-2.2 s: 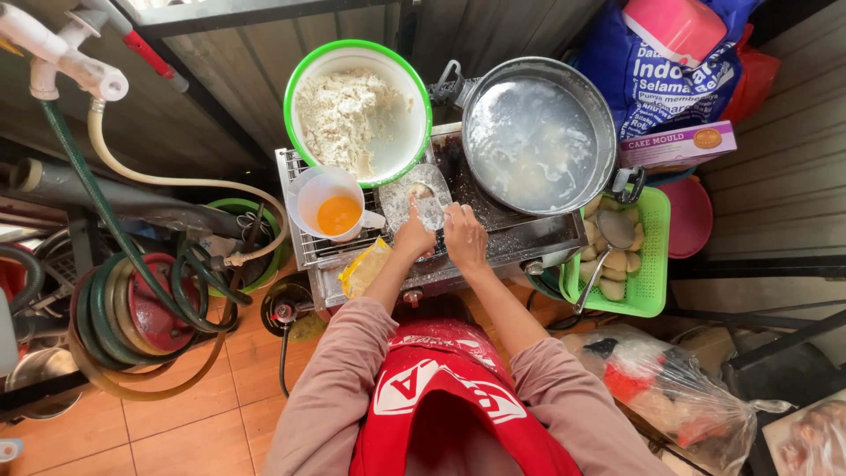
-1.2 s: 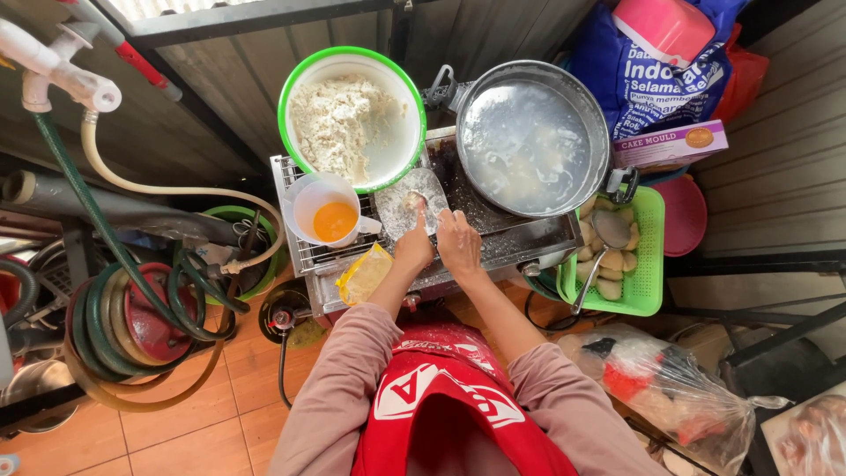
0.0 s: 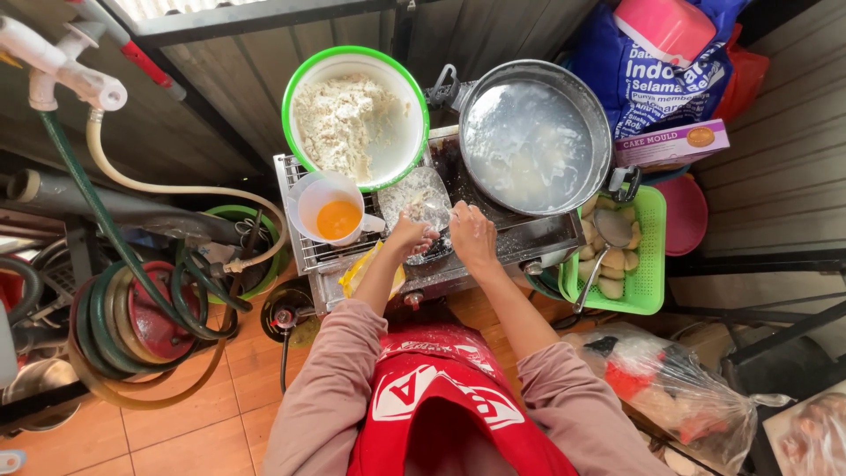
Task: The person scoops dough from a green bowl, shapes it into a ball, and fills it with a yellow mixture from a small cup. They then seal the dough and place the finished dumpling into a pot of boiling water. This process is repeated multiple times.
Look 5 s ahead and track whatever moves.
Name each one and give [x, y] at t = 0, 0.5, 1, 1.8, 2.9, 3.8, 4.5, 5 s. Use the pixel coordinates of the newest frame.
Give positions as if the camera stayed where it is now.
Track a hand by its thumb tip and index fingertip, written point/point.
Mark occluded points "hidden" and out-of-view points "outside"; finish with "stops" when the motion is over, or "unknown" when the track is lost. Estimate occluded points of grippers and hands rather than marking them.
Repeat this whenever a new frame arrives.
small metal spoon: [447, 210] [448, 204] [451, 195] [433, 180] [453, 215] [441, 229] [441, 200] [445, 197]
left hand: [429, 227]/[403, 212] [424, 229]/[424, 189] [412, 236]/[424, 189] [402, 219]/[397, 177] [415, 236]/[420, 196] [401, 188]/[393, 157] [285, 160]/[257, 135] [299, 159]/[264, 123]
right hand: [455, 219]/[456, 217] [452, 207]/[455, 207] [464, 197]/[463, 197] [440, 188]/[442, 186] [462, 221]/[466, 222] [443, 228]/[447, 230] [454, 204]/[455, 207] [453, 202]/[455, 202]

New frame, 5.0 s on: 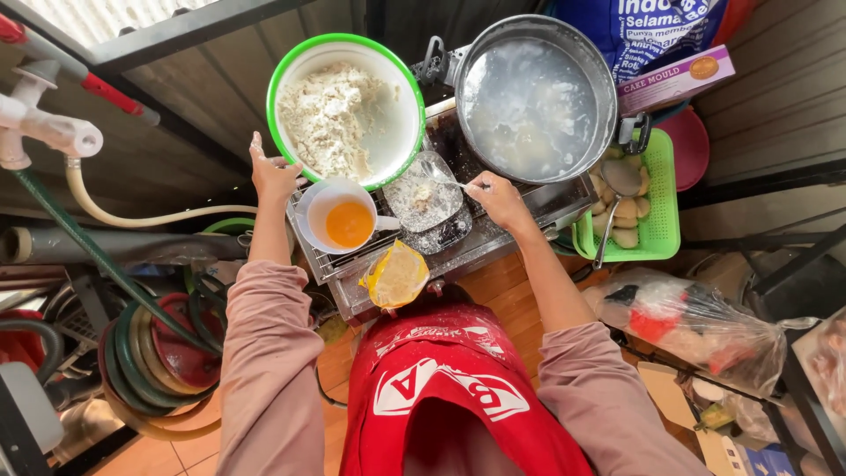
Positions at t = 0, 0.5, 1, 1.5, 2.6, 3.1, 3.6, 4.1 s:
small metal spoon: [459, 184] [456, 180] [397, 138] [376, 147] [384, 150] stops
left hand: [297, 167]/[253, 136] [296, 165]/[248, 127] [290, 159]/[239, 132] [289, 171]/[236, 152] [314, 240]/[275, 217] [330, 227]/[291, 203] [331, 218]/[292, 197] [334, 210]/[295, 188]
right hand: [468, 187]/[468, 186] [465, 180]/[464, 179] [422, 151]/[417, 144] [392, 148]/[395, 148] [378, 278]/[386, 269] [398, 270]/[391, 262] [422, 190]/[418, 181] [422, 194]/[421, 177]

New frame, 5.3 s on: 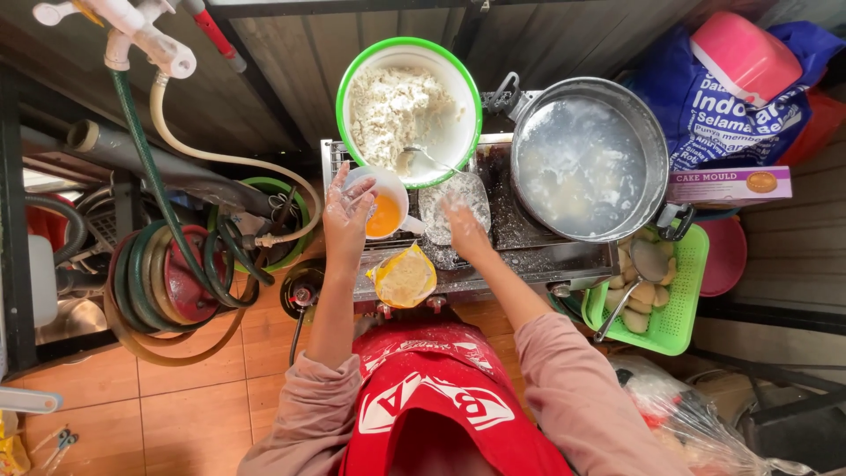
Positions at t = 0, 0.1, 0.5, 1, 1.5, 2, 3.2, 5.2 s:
small piece of white dough: [452, 205] [456, 219] [472, 217] [476, 213] [482, 212] [454, 213] [478, 214] [458, 228]
left hand: [370, 196]/[345, 163] [371, 195]/[344, 162] [374, 195]/[347, 160] [402, 200]/[381, 163] [420, 208]/[399, 169] [452, 187]/[460, 188] [451, 175]/[463, 164] [431, 189]/[474, 186]
right hand: [453, 225]/[438, 202] [451, 229]/[441, 221] [477, 192]/[471, 207] [490, 186]/[478, 200] [498, 185]/[484, 200] [463, 189]/[462, 160] [515, 182]/[464, 192] [451, 197]/[462, 157]

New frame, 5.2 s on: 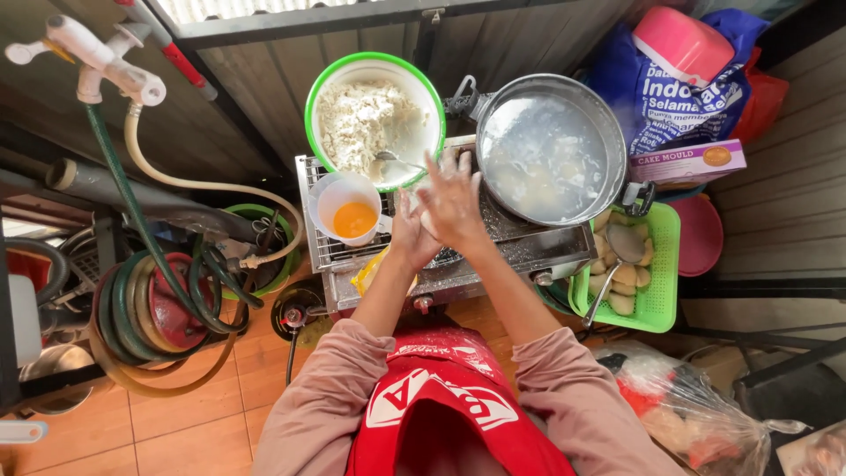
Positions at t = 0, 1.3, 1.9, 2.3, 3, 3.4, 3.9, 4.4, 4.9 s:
small piece of white dough: [428, 219] [394, 244] [390, 214] [403, 207] [423, 195] [421, 194] [422, 190] [421, 188] [417, 197]
left hand: [400, 186]/[440, 179] [396, 218]/[406, 204] [385, 189]/[397, 174] [394, 188]/[404, 175] [415, 176]/[429, 167] [418, 176]/[431, 169] [407, 171]/[423, 178] [409, 167]/[427, 164] [410, 172]/[428, 172]
right hand: [416, 187]/[424, 152] [373, 278]/[374, 271] [390, 261]/[394, 254] [428, 191]/[421, 174] [427, 202]/[418, 185] [424, 203]/[414, 188] [427, 192]/[418, 178] [428, 189]/[413, 175] [428, 201]/[411, 184]

